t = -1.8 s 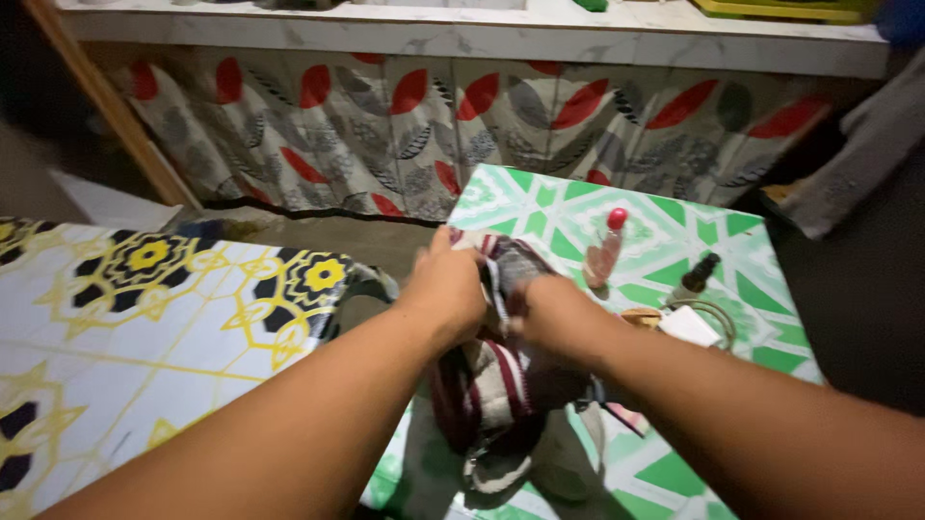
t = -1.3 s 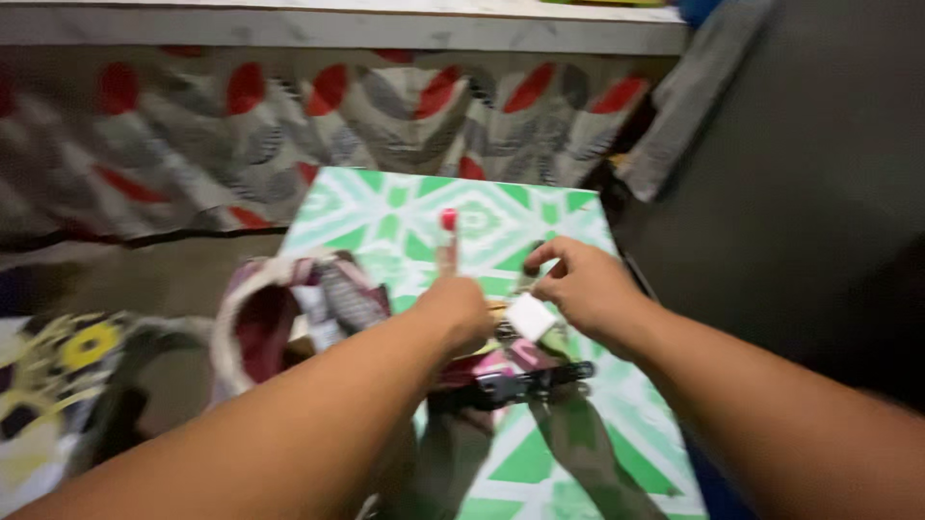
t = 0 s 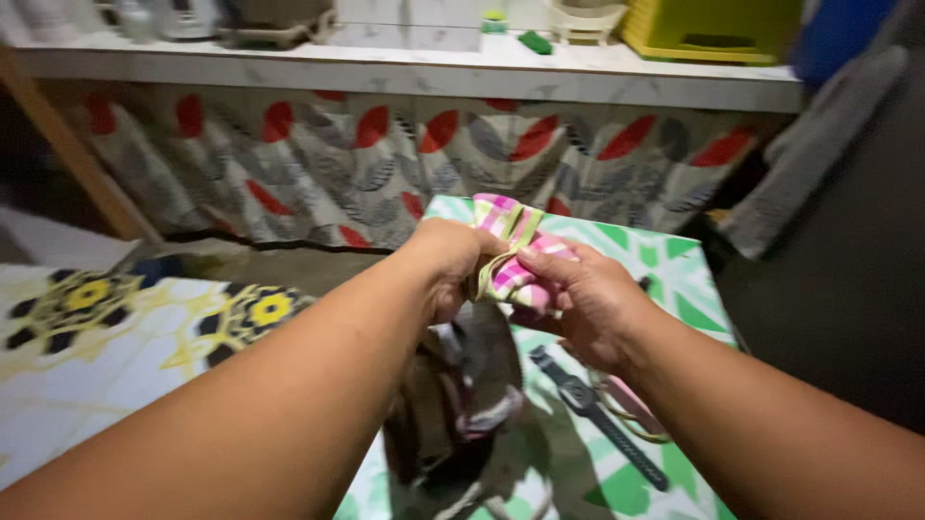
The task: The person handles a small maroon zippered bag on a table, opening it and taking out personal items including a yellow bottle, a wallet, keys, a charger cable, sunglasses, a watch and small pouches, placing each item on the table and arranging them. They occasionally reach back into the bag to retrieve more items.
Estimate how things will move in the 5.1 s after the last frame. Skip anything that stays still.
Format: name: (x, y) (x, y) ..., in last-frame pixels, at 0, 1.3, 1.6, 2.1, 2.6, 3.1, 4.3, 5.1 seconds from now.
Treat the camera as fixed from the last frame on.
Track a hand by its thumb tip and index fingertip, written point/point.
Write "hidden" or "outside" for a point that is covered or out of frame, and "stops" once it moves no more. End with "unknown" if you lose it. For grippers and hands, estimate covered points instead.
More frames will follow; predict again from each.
maroon striped zippered bag: (455, 387) (460, 388) (440, 329) (440, 329) (465, 379) (446, 375) (455, 366) (459, 370)
pink plaid cloth: (517, 253) (471, 338) (472, 344) (472, 355) stops
slim pink case: (624, 396) (624, 396) (624, 396) (618, 381) (550, 264) (436, 345) (446, 367) (446, 367)
black wristwatch: (578, 394) (578, 394) (578, 394) (578, 394) (578, 394) (578, 394) (559, 381) (533, 223)
left hand: (504, 238)/(510, 245) (465, 317)/(442, 287) (575, 315)/(571, 299) (597, 362)/(597, 348) (446, 312)/(446, 281) (440, 354)/(416, 313) (424, 346)/(431, 296) (434, 343)/(432, 294)
right hand: (528, 248)/(518, 246) (478, 338)/(467, 325) (574, 337)/(583, 326) (641, 425)/(620, 424) (545, 289)/(539, 281) (444, 398)/(416, 376) (570, 427)/(558, 396) (522, 230)/(527, 187)

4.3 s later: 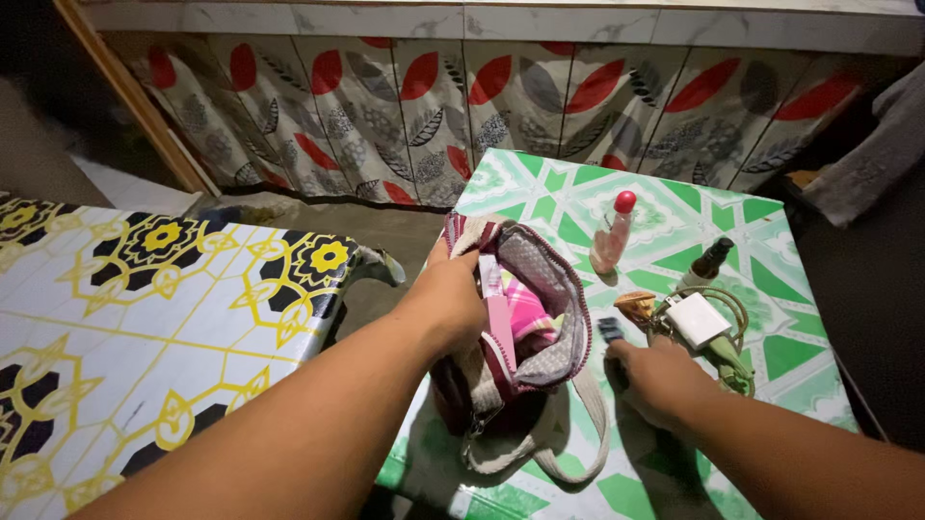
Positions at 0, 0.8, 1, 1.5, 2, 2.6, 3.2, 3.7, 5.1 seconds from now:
maroon striped zippered bag: (513, 325) (517, 329) (517, 334) (504, 332) (513, 352) (522, 323) (535, 330) (520, 355) (515, 355)
black wristwatch: (616, 347) (606, 174) (551, 188) (535, 259) (523, 308) (523, 308) hidden hidden hidden
clear bottle with red cap: (613, 234) (613, 234) hidden hidden hidden (613, 240) (603, 193) (520, 279) (489, 343)
left hand: (482, 303)/(489, 252) (492, 300)/(489, 251) (490, 298)/(479, 246) (487, 301)/(476, 238) (511, 252)/(514, 222) (458, 223)/(435, 233) (553, 289)/(539, 287) (495, 313)/(475, 286) (507, 235)/(485, 215)
right hand: (626, 393)/(615, 361) (597, 181)/(605, 133) (542, 206)/(555, 159) (518, 313)/(503, 291) (551, 264)/(536, 256) (604, 224)/(612, 199) (622, 177)/(642, 157) (521, 273)/(526, 243) (544, 293)/(533, 273)

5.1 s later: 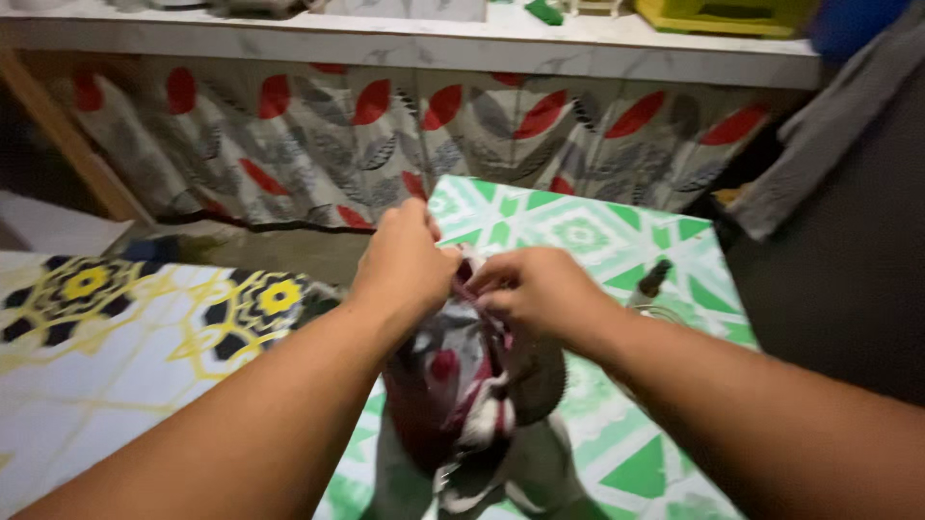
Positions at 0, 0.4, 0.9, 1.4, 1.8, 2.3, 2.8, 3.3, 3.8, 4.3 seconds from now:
maroon striped zippered bag: (465, 373) (441, 315) (441, 315) (479, 357) (457, 370) (455, 351) (451, 308) (451, 308) (451, 308) (473, 357)
small spray bottle with black cap: (650, 283) (650, 283) (632, 278) (572, 195) (424, 295) (412, 325) hidden hidden hidden hidden
keys with tan keychain: (596, 325) (596, 325) (596, 325) (596, 325) (596, 325) (596, 325) (596, 325) (599, 340) (618, 305) (549, 266)
left hand: (449, 254)/(427, 236) (610, 319)/(604, 312) (626, 333)/(623, 325) (461, 254)/(452, 241) (379, 299)/(363, 275) (382, 310)/(370, 284) (548, 275)/(542, 271) (589, 305)/(558, 311) (609, 294)/(597, 286) (463, 239)/(448, 237)
right hand: (489, 309)/(478, 290) (641, 271)/(632, 242) (639, 280)/(624, 265) (595, 173)/(590, 175) (425, 309)/(414, 285) (419, 339)/(400, 332) (610, 285)/(574, 271) (716, 347)/(697, 338) (683, 296)/(672, 306) (516, 237)/(508, 246)

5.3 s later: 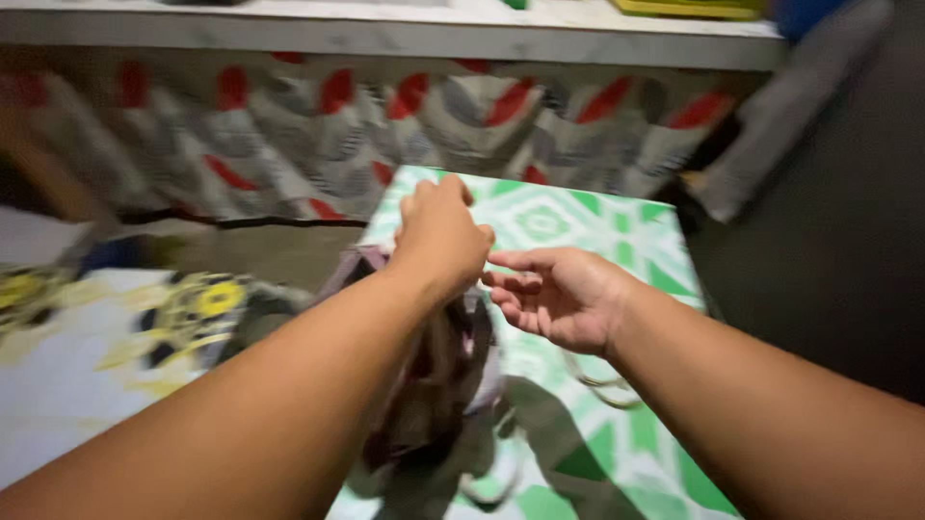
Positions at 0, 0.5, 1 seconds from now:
white charger with coiled green cable: (604, 378) (604, 378) (613, 320)
left hand: (477, 238)/(458, 210) (572, 374)/(550, 354) (583, 316)/(575, 321)
right hand: (504, 255)/(489, 262) (726, 332)/(705, 335) (699, 320)/(677, 319)

